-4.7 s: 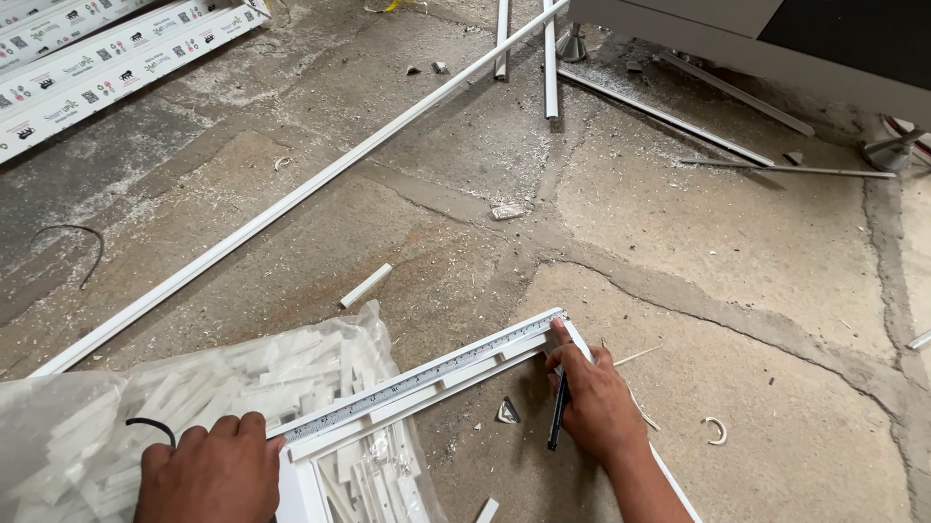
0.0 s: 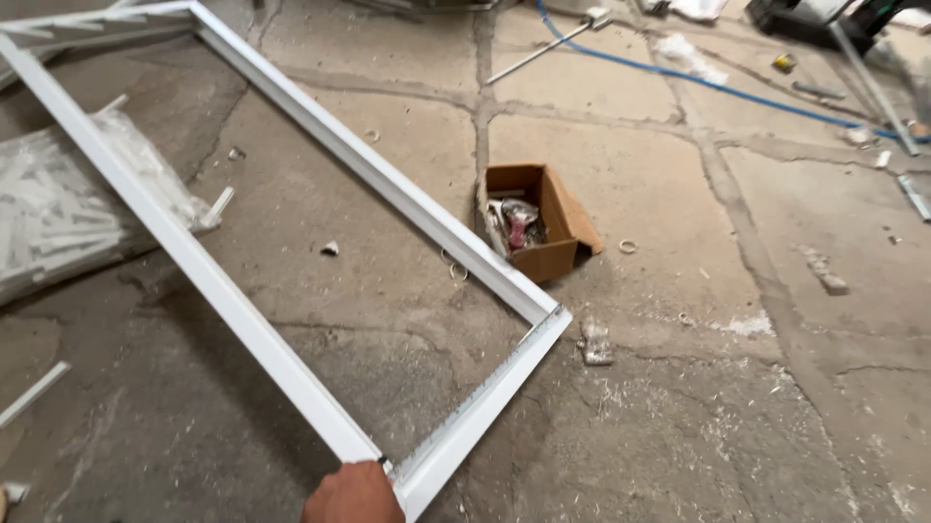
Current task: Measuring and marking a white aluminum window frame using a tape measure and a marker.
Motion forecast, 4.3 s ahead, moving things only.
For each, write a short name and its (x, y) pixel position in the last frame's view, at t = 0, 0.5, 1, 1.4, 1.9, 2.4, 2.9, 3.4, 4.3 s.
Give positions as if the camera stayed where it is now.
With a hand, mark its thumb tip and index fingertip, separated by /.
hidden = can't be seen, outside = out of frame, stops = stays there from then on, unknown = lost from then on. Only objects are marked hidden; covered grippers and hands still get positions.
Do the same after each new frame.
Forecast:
white aluminum window frame: (204, 276) (180, 251) (154, 270) (162, 277) (159, 290) (158, 285) (163, 294) (161, 293) (159, 305)
tape measure: (473, 395) (472, 395) (368, 366) (372, 367) stops
black and blue marker: hidden (471, 469) (487, 498) (491, 400) (507, 413) (502, 405) (506, 404) (488, 431) (474, 422)
left hand: (389, 488)/(373, 488) (387, 482)/(375, 477) (245, 482)/(218, 501) (260, 469)/(232, 493) (267, 476)/(240, 500) (271, 475)/(241, 497) (273, 475)/(245, 500) (269, 474)/(243, 495) (260, 470)/(246, 484)

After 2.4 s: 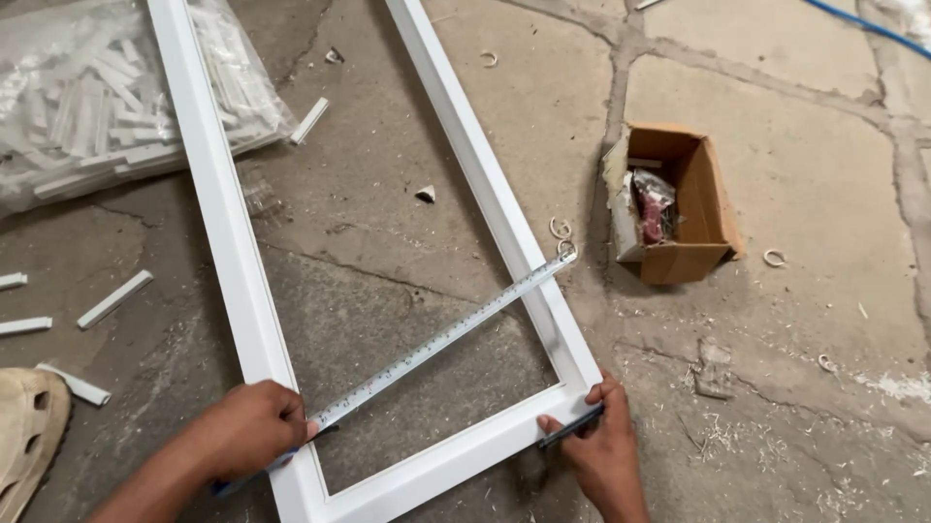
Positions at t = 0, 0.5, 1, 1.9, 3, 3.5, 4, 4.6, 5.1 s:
white aluminum window frame: (221, 203) (225, 215) (225, 210) (222, 224) (212, 233) (188, 257) (223, 264) (251, 274) (251, 274)
tape measure: (436, 344) (438, 347) (438, 350) (431, 346) (433, 355) (445, 398) (424, 481) (422, 475) (405, 478)
black and blue marker: (572, 426) (575, 423) (544, 440) (531, 425) (524, 434) (624, 432) (604, 436) (595, 431) (605, 478)
left hand: (314, 432)/(283, 447) (317, 434)/(286, 453) (313, 430)/(286, 445) (304, 425)/(289, 433) (306, 440)/(281, 458) (293, 465)/(266, 481) outside outside outside
right hand: (544, 416)/(584, 391) (542, 411)/(589, 401) (523, 430)/(545, 410) (523, 414)/(538, 401) (506, 442)/(537, 418) (592, 403)/(604, 424) (592, 409)/(609, 421) (586, 410)/(602, 414) (550, 450)/(547, 448)

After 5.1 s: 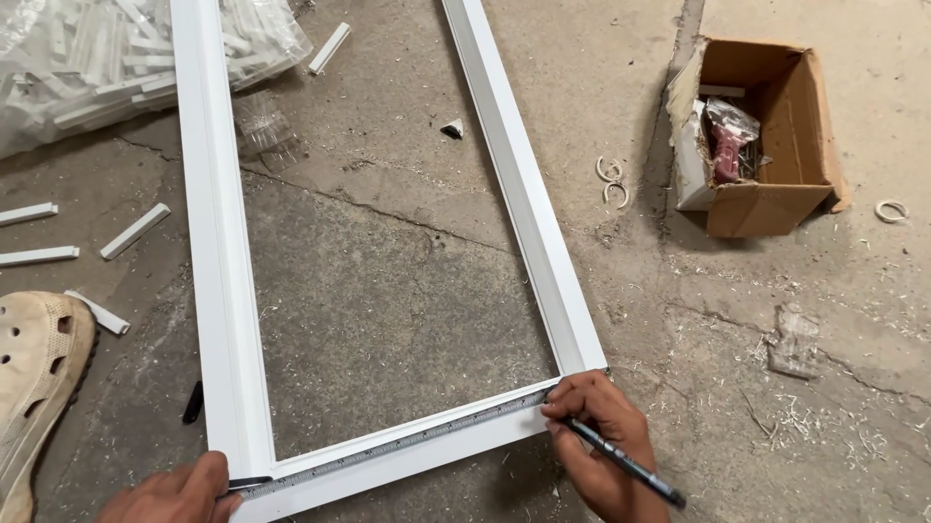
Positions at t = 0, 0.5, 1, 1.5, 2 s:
black and blue marker: (623, 461) (633, 430) (619, 432) (613, 436) (622, 439)

